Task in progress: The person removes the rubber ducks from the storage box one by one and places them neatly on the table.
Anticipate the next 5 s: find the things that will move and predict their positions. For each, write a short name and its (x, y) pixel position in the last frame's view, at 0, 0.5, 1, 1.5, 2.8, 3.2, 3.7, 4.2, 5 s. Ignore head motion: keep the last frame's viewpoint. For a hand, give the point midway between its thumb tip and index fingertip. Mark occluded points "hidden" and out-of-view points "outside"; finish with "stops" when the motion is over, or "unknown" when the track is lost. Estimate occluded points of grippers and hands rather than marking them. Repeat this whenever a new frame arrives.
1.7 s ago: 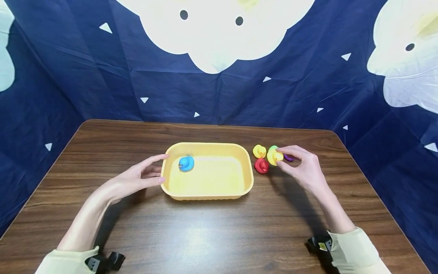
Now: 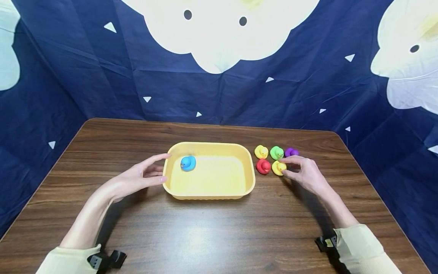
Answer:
right hand: (276, 167) (275, 168) (279, 159) (279, 147) (244, 133) (229, 132) (215, 134) (202, 138) (185, 143)

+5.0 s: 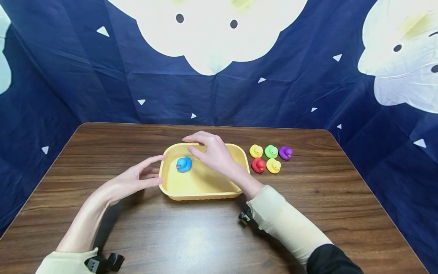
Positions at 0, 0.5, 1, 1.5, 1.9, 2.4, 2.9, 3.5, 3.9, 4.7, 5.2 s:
right hand: (180, 144) (175, 151) (173, 155) (173, 157) (173, 158) (171, 164) (171, 168) (174, 171) (175, 170) (178, 169) (180, 167)

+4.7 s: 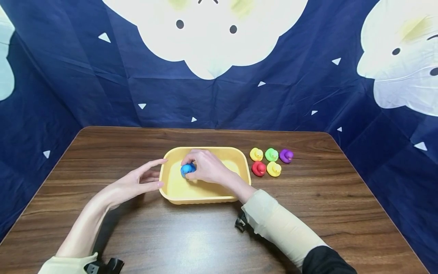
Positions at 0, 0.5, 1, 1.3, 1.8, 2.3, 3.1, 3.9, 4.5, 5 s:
blue rubber duck: (188, 170) (191, 167) (199, 165) (203, 164) (216, 163) (230, 160) (248, 157) (269, 160) (284, 162) (290, 166)
right hand: (178, 172) (181, 171) (188, 168) (194, 166) (207, 166) (222, 163) (241, 160) (263, 162) (280, 164) (286, 167)

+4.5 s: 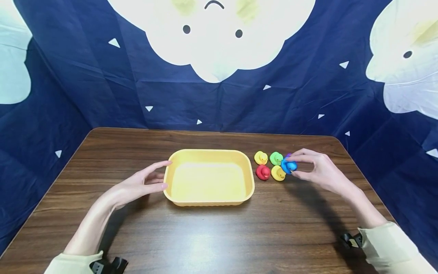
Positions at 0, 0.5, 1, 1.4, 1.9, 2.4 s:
blue rubber duck: (289, 166) (296, 170) (297, 174) stops
right hand: (284, 168) (290, 171) (292, 176) stops

